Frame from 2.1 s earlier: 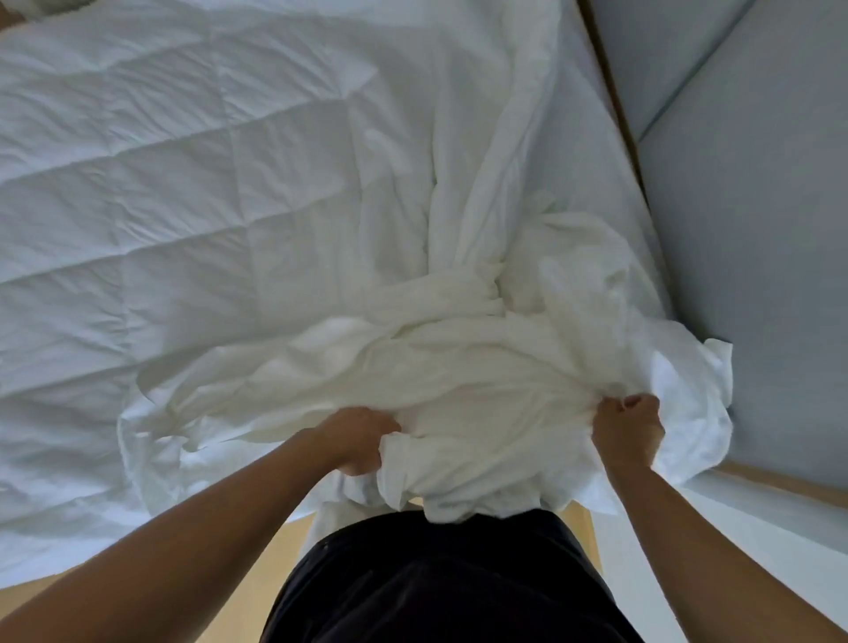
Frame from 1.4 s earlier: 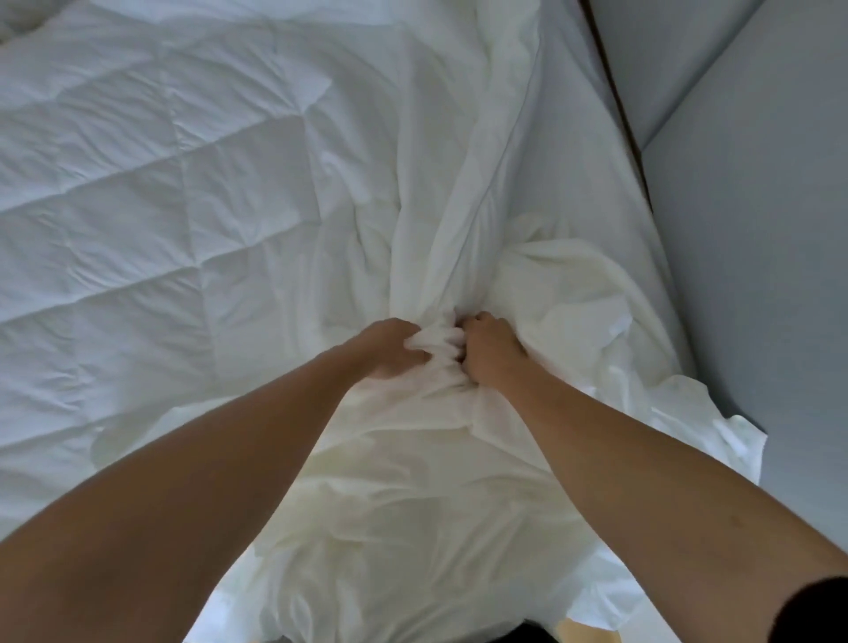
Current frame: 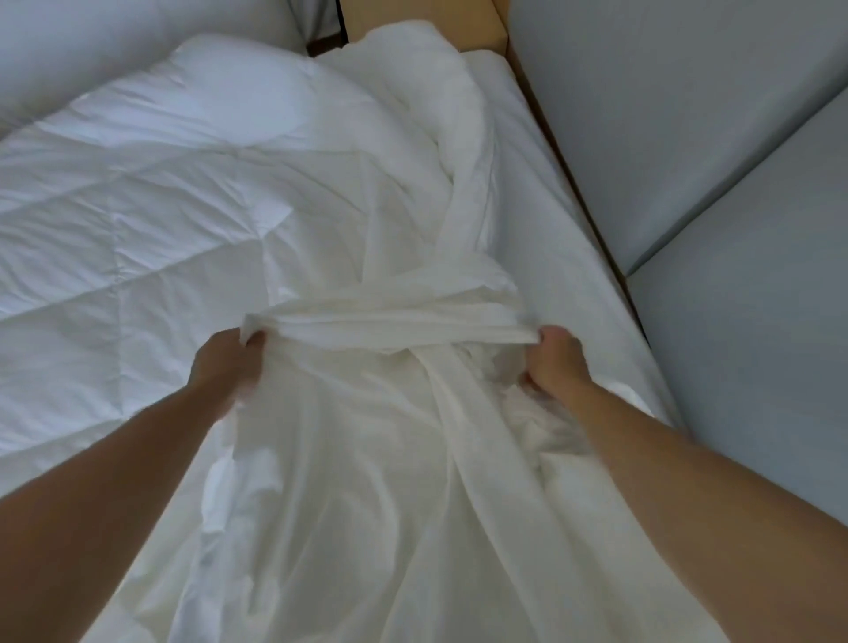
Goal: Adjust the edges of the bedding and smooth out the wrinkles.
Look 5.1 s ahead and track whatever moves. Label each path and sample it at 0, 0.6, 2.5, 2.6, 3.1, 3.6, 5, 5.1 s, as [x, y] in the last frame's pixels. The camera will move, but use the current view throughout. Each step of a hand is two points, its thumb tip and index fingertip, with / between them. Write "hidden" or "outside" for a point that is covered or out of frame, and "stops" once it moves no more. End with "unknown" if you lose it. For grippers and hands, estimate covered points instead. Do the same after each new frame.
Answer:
white duvet cover: [424, 451] [458, 451] [493, 474] [498, 458] [537, 448] [533, 397] [524, 419] [528, 423]
left hand: [255, 330]/[254, 349] [483, 414]/[428, 381] [581, 572]/[582, 563] [564, 527]/[570, 520] [538, 357]/[519, 328] [567, 205]/[543, 243] [518, 351]/[554, 330] [516, 359]/[530, 337]
right hand: [532, 344]/[526, 352] [558, 427]/[580, 427] [660, 431]/[687, 432] [665, 485]/[689, 481] [640, 392]/[707, 370] [688, 431]/[708, 447] [582, 403]/[594, 394] [671, 388]/[677, 376]

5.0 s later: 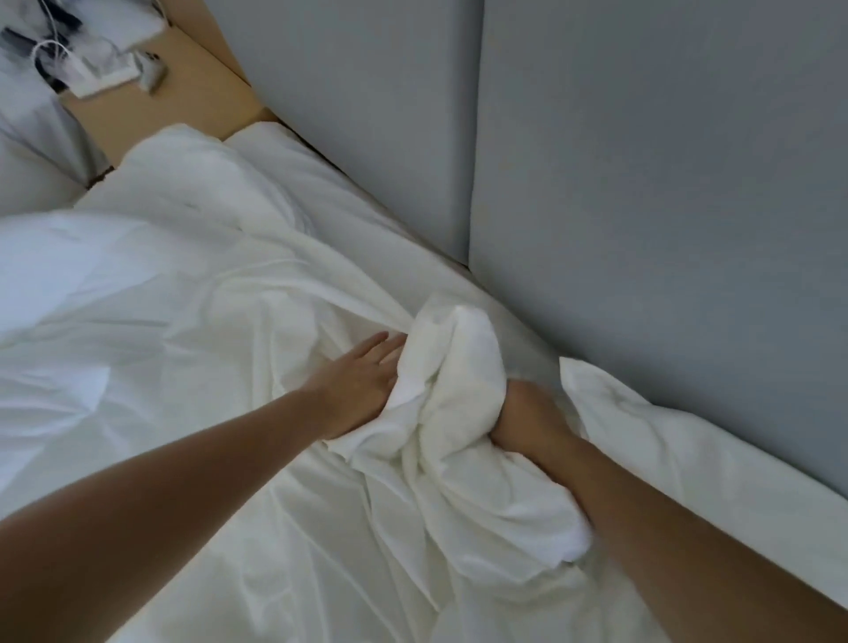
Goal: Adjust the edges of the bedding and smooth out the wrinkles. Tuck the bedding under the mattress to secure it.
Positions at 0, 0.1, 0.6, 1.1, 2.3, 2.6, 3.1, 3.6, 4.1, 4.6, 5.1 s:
white duvet cover: [424, 464] [422, 471] [449, 476] [432, 460] [435, 448] [447, 433] [470, 509] [374, 618] stops
left hand: [396, 394]/[420, 355] [398, 402]/[405, 372] [466, 361]/[479, 314] [360, 283]/[362, 272] [319, 169]/[322, 173] [423, 223]/[376, 183] outside unknown
right hand: [478, 408]/[487, 392] [529, 360]/[528, 347] [490, 594]/[490, 587] [496, 343]/[506, 349] [602, 362]/[612, 387] [544, 488]/[569, 439] [602, 630]/[583, 614] outside unknown

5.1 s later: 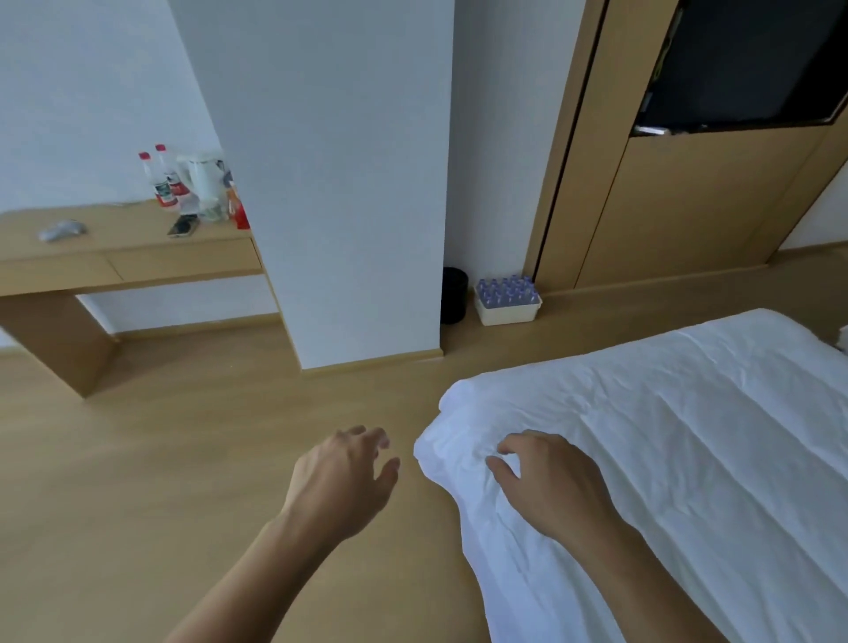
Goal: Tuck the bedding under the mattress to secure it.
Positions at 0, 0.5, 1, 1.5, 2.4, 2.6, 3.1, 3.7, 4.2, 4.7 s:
left hand: [402, 450]/[392, 436] [354, 281]/[350, 280] [431, 216]/[431, 216] [528, 179]/[525, 182] [688, 160]/[691, 167] [744, 159]/[747, 163] outside outside outside outside
right hand: [490, 452]/[494, 442] [439, 283]/[446, 293] [484, 231]/[488, 242] [556, 179]/[558, 193] [713, 173]/[709, 181] [764, 170]/[766, 178] outside outside outside outside

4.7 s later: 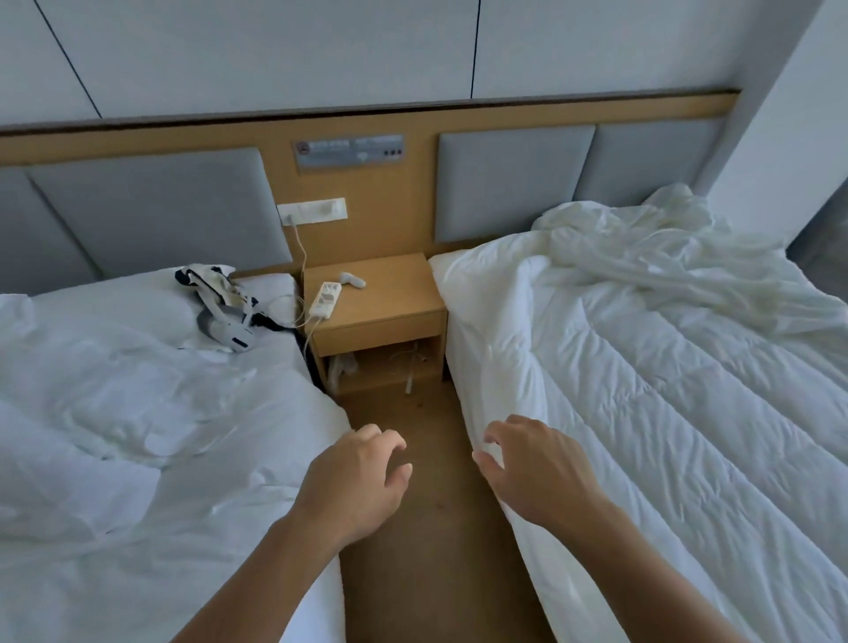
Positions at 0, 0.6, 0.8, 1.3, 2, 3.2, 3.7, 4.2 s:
white duvet cover: [669, 259] [669, 259] [669, 259] [669, 259] [669, 259] [643, 217] [640, 204] [638, 193]
white quilted duvet: [689, 437] [689, 437] [689, 437] [689, 437] [689, 437] [630, 218] [588, 204] [588, 204]
left hand: [416, 456]/[410, 435] [434, 275]/[434, 271] [442, 234]/[442, 232] [473, 201]/[478, 204] [488, 200]/[492, 206] [547, 255]/[558, 264] unknown
right hand: [471, 442]/[480, 435] [467, 276]/[475, 281] [476, 238]/[481, 244] [496, 205]/[499, 215] [507, 199]/[512, 209] [583, 237]/[580, 237] [568, 205]/[580, 215] [582, 189]/[584, 203]

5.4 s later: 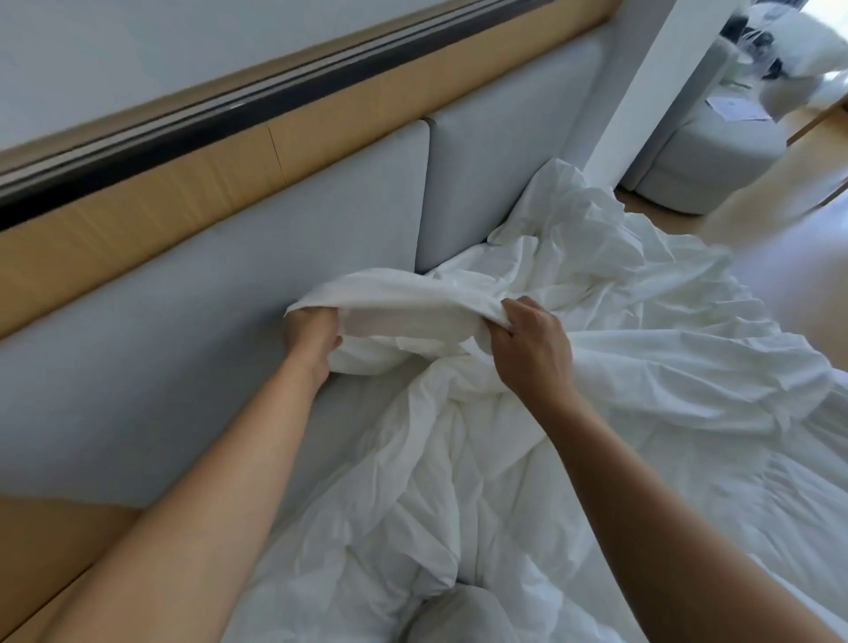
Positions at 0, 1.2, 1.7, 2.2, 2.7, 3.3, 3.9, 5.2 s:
white duvet cover: [596, 312] [598, 290] [571, 294] [548, 297] [545, 290] [567, 297] [541, 289] [438, 357]
left hand: [334, 296]/[336, 291] [370, 378]/[371, 354] [295, 350]/[299, 339] [356, 288]/[362, 261] [388, 296]/[345, 303] [415, 331]/[412, 323] [311, 384]/[304, 363] [235, 483]/[230, 489]
right hand: [502, 321]/[515, 338] [537, 255]/[538, 293] [526, 247]/[524, 277] [420, 317]/[443, 288] [428, 340]/[428, 349] [461, 380]/[453, 341] [517, 346]/[505, 324] [353, 433]/[351, 412]

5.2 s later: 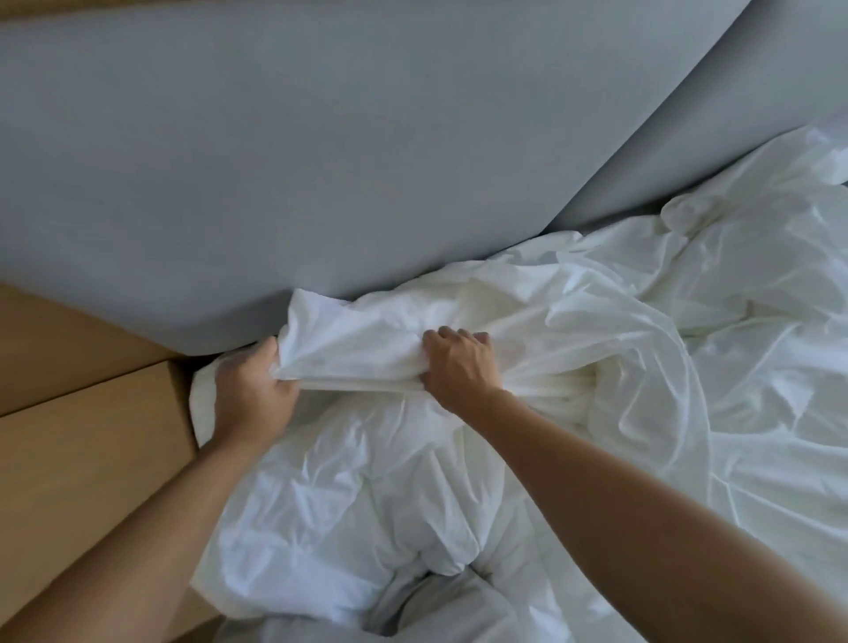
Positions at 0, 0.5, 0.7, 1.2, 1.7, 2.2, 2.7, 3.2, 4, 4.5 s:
white duvet cover: [636, 351] [646, 381] [635, 368] [595, 344] [612, 356] [623, 331] outside outside outside outside
left hand: [280, 375]/[272, 378] [283, 381]/[267, 350] [334, 416]/[338, 387] [293, 428]/[297, 405] [369, 421]/[337, 373] [294, 409]/[282, 429] [452, 372]/[471, 353] [526, 361]/[528, 368] [587, 417]/[636, 506] [593, 497]/[492, 379]
right hand: [425, 372]/[431, 347] [398, 532]/[433, 513] [438, 295]/[446, 307] [493, 393]/[496, 383] [452, 348]/[474, 297] [645, 217]/[694, 218] [546, 415]/[526, 354] [685, 460]/[738, 523] [561, 468]/[552, 518] [598, 385]/[572, 440]

